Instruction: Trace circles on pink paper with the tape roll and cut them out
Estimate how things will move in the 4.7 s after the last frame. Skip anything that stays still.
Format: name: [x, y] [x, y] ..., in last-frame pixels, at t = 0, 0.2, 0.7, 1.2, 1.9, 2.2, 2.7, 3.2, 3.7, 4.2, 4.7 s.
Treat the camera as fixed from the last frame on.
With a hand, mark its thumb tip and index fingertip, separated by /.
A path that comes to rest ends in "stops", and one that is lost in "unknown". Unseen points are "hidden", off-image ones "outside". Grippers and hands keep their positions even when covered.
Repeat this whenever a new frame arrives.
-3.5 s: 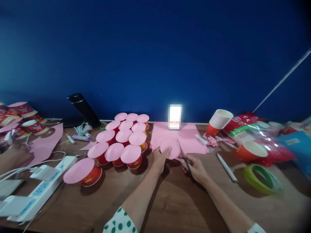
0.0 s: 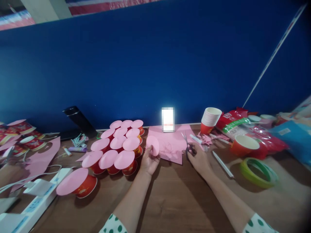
pink paper circle: [153, 145] [153, 145] [159, 147] [161, 148] [166, 149] stops
left hand: [152, 146]/[151, 146] [152, 146]/[151, 146] [156, 148]/[153, 150] [161, 150]/[159, 149] [164, 152]/[163, 151] stops

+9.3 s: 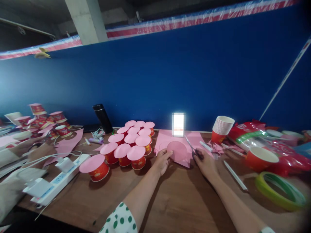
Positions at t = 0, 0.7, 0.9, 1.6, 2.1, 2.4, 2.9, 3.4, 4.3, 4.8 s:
black-handled scissors: [192, 148] [193, 148] [192, 148] [192, 149] [192, 149] [193, 149] [193, 148] [193, 148] [181, 158] [180, 161]
pink paper circle: [177, 151] [177, 151] [177, 151] [176, 150] [177, 151] [176, 150] [175, 149] [175, 147] [166, 141] [167, 143]
left hand: [174, 151]/[173, 151] [174, 150]/[172, 152] [174, 150]/[173, 151] [174, 151]/[172, 151] [174, 151]/[172, 150] [174, 150]/[172, 150] [173, 150]/[171, 149] [173, 149]/[170, 150] [164, 144]/[161, 146] [164, 144]/[162, 147]
right hand: [194, 155]/[194, 149] [194, 155]/[194, 149] [195, 155]/[194, 149] [194, 155]/[194, 149] [194, 155]/[194, 149] [194, 155]/[194, 149] [194, 154]/[194, 149] [194, 153]/[194, 147] [181, 163]/[180, 155] [180, 166]/[177, 161]

